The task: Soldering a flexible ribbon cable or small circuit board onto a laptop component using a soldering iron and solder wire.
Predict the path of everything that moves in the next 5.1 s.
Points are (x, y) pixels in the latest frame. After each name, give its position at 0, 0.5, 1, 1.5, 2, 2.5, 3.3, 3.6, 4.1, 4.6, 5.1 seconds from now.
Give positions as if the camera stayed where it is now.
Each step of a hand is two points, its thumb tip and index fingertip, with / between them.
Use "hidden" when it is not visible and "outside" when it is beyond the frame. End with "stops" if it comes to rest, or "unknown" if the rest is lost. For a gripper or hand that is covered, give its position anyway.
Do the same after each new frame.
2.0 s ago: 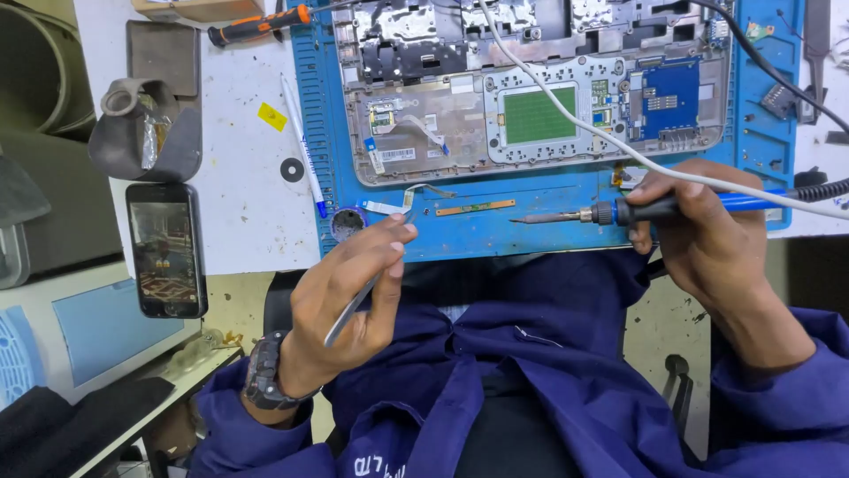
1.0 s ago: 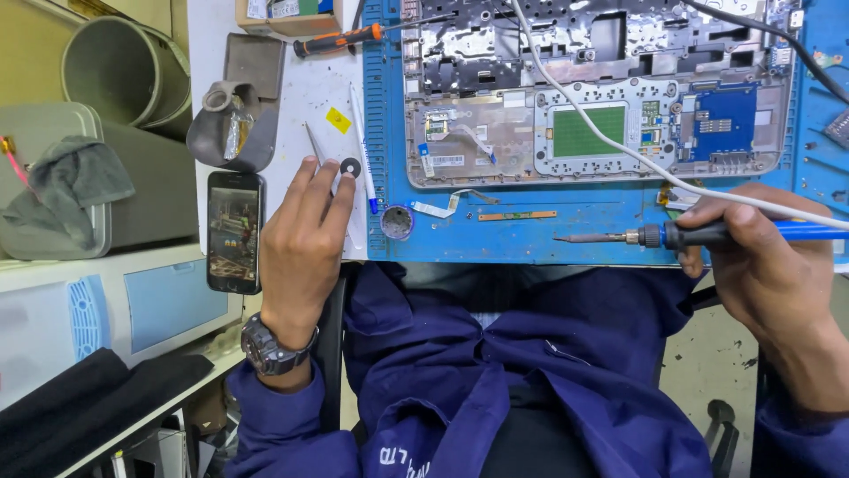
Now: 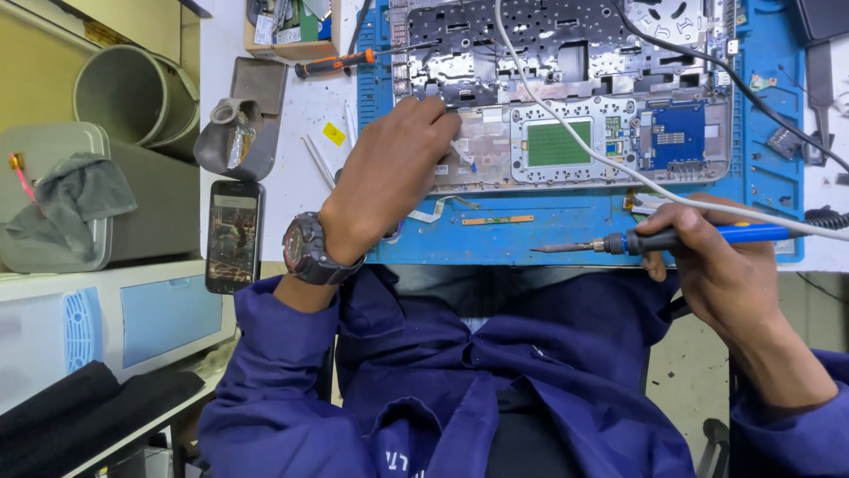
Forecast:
blue soldering iron: (659, 240) (661, 241) (659, 242) (688, 253) (746, 244) (800, 241) (736, 252) (722, 256) (721, 256) (706, 258) (716, 255)
small round purple paste pot: (394, 232) (394, 232) (386, 225) (374, 219) (374, 212) (383, 196) (386, 195) (389, 201) (394, 206) stops
left hand: (422, 145)/(438, 147) (404, 139)/(404, 107) (394, 234)/(387, 202) (389, 232)/(381, 187) (377, 224)/(380, 181) (378, 205)/(394, 169) (386, 208)/(395, 170) (395, 215)/(396, 174) (353, 214)/(345, 183) (465, 204)/(474, 196) (453, 244)/(487, 240)
right hand: (678, 215)/(648, 224) (680, 213)/(653, 227) (686, 213)/(660, 225) (706, 216)/(690, 239) (810, 177)/(768, 213) outside/(817, 211) (750, 193)/(746, 226) (736, 197)/(732, 231) (726, 206)/(730, 229) (721, 199)/(719, 229) (723, 205)/(726, 229)

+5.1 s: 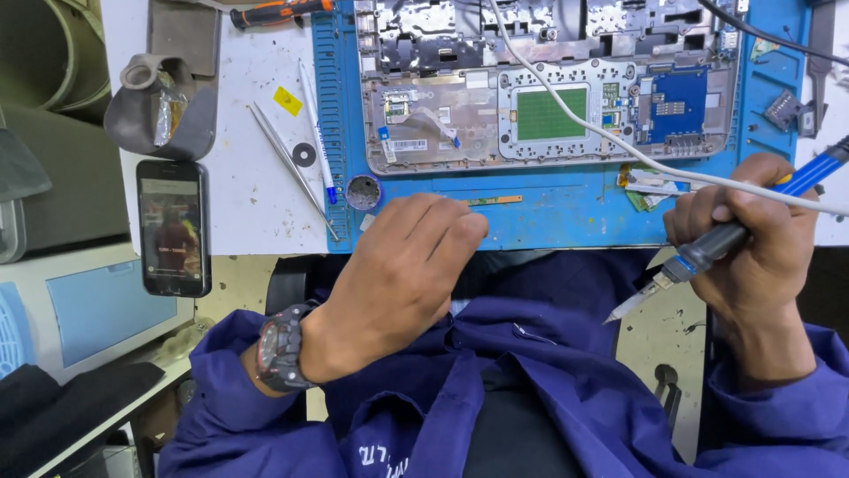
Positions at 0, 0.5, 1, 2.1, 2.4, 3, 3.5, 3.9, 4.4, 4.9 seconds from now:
blue soldering iron: (716, 243) (712, 244) (719, 245) (716, 243) (712, 245) (708, 243) (711, 244) (708, 239) (696, 237) (684, 239)
white ribbon cable with wires: hidden hidden hidden hidden hidden (468, 248) (471, 214) (466, 208) (459, 199) (453, 190)
thin orange circuit board strip: (488, 200) (488, 199) (488, 203) (488, 218) (489, 217) (492, 213) (492, 215) (500, 207) stops
left hand: (435, 238)/(474, 234) (417, 198)/(440, 211) (425, 204)/(444, 210) (455, 223)/(443, 230) (463, 232)/(441, 244) (431, 239)/(459, 241) (440, 197)/(466, 201) (455, 192)/(461, 213) (466, 191)/(456, 215) (478, 203)/(466, 219)
right hand: (729, 189)/(728, 215) (723, 188)/(723, 211) (729, 188)/(731, 214) (728, 191)/(726, 214) (726, 191)/(722, 213) (721, 186)/(717, 213) (718, 193)/(719, 217) (722, 189)/(718, 211) (709, 188)/(709, 210) (680, 196)/(692, 217)

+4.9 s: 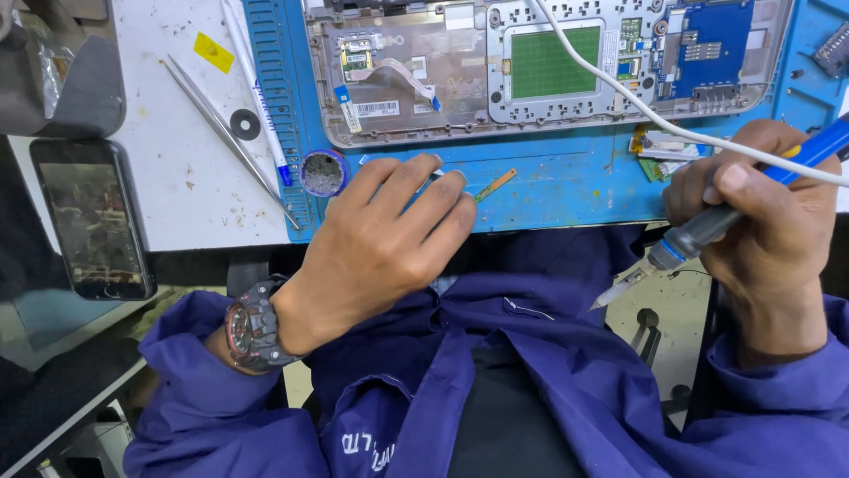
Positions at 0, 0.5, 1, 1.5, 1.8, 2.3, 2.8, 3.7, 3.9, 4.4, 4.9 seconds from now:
blue soldering iron: (712, 223) (698, 232) (685, 259) (648, 263) (637, 261) (637, 267) (639, 251) (636, 229) (635, 231) (633, 232) (654, 232)
white ribbon cable with wires: (434, 173) (393, 169) stops
thin orange circuit board strip: (487, 191) (485, 192) (483, 189) (478, 188) (476, 187) stops
left hand: (465, 190)/(452, 209) (467, 183)/(453, 198) (472, 183)/(448, 201) (467, 186)/(444, 195) (471, 185)/(442, 194) (467, 178)/(432, 200) (470, 177)/(429, 202) (474, 179)/(431, 201) (474, 179)/(431, 201) (474, 176)/(425, 208) (475, 178)/(422, 211)
right hand: (713, 170)/(724, 195) (696, 181)/(704, 207) (684, 236)/(665, 240) (653, 292)/(633, 259) (639, 289)/(622, 257) (638, 296)/(627, 265) (639, 286)/(625, 240) (613, 246)/(614, 228) (609, 247)/(612, 228) (608, 250)/(609, 230) (641, 252)/(641, 228)

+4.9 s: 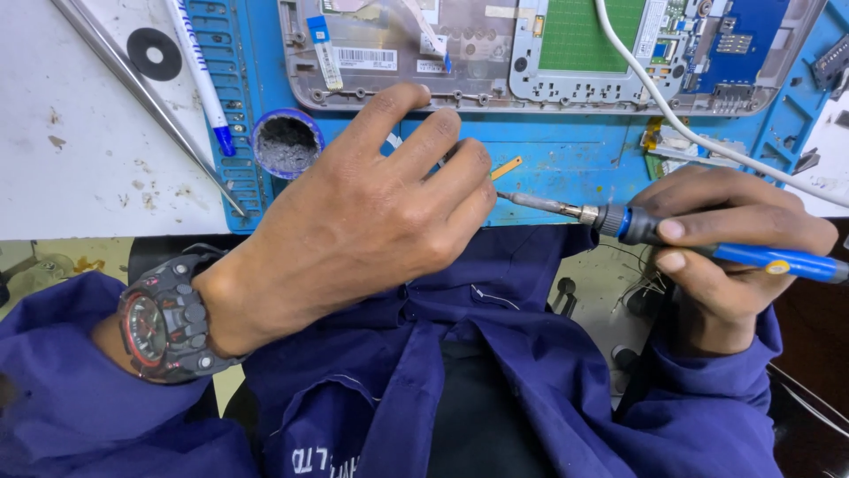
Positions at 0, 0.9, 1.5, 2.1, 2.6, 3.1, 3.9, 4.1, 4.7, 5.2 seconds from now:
blue soldering iron: (677, 236) (681, 217) (682, 218) (674, 228) (657, 237) stops
left hand: (508, 163)/(437, 199) (495, 153)/(444, 189) (489, 151)/(442, 190) (504, 154)/(437, 201) (487, 150)/(437, 199) (475, 148)/(436, 197) (489, 152)/(440, 189) (483, 151)/(437, 192) (479, 153)/(431, 197) (486, 150)/(436, 188)
right hand: (658, 255)/(665, 230) (659, 223)/(671, 211) (660, 222)/(675, 210) (676, 240)/(676, 213) (636, 247)/(639, 223) (635, 244)/(637, 228) stops

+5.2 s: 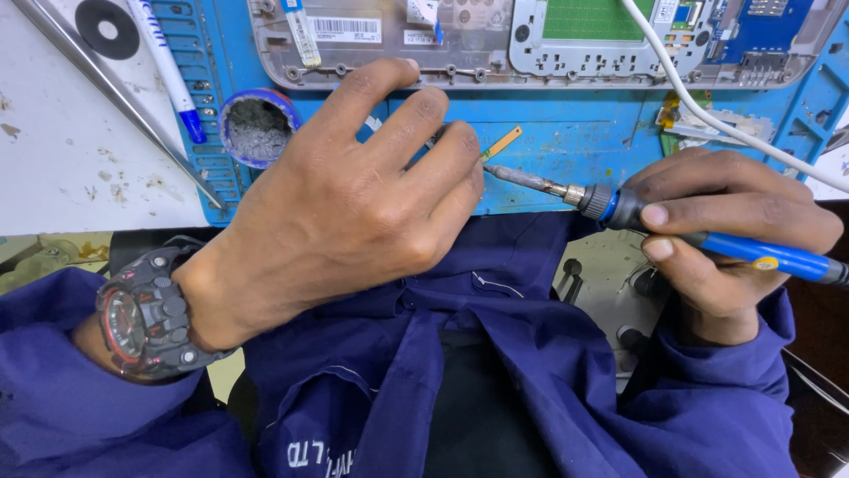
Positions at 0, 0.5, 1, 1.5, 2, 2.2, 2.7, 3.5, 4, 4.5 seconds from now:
blue soldering iron: (667, 226) (668, 225) (699, 221) (691, 207) (692, 201) (688, 199) (675, 209) (667, 218) stops
thin orange circuit board strip: (488, 154) (489, 153) (489, 154) (498, 147) (498, 145) (500, 142) stops
left hand: (481, 134)/(426, 176) (486, 142)/(437, 168) (474, 142)/(435, 166) (481, 134)/(443, 160) (485, 129)/(450, 162) (483, 128)/(453, 157) (487, 132)/(460, 148) stops
right hand: (644, 236)/(648, 218) (645, 236)/(649, 218) (689, 233)/(691, 211) (671, 218)/(685, 195) (681, 213)/(690, 189) (672, 214)/(682, 188) (657, 230)/(662, 200) (647, 245)/(651, 216) stops

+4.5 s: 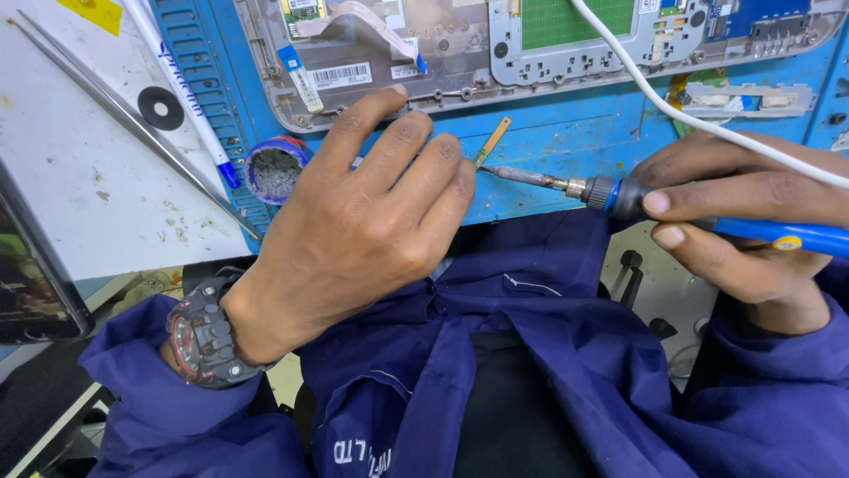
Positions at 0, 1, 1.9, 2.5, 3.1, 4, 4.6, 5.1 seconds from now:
blue soldering iron: (670, 210) (668, 211) (670, 213) (663, 191) (656, 186) (656, 184) (667, 172) (666, 172)
left hand: (457, 143)/(445, 170) (455, 139)/(437, 178) (453, 139)/(435, 181) (456, 144)/(431, 183) stops
right hand: (661, 237)/(653, 212) (657, 239)/(650, 211) (662, 238)/(656, 212) (670, 199)/(653, 167) (658, 189)/(647, 167) (659, 184)/(647, 165) (677, 176)/(666, 154) (679, 174)/(664, 155)

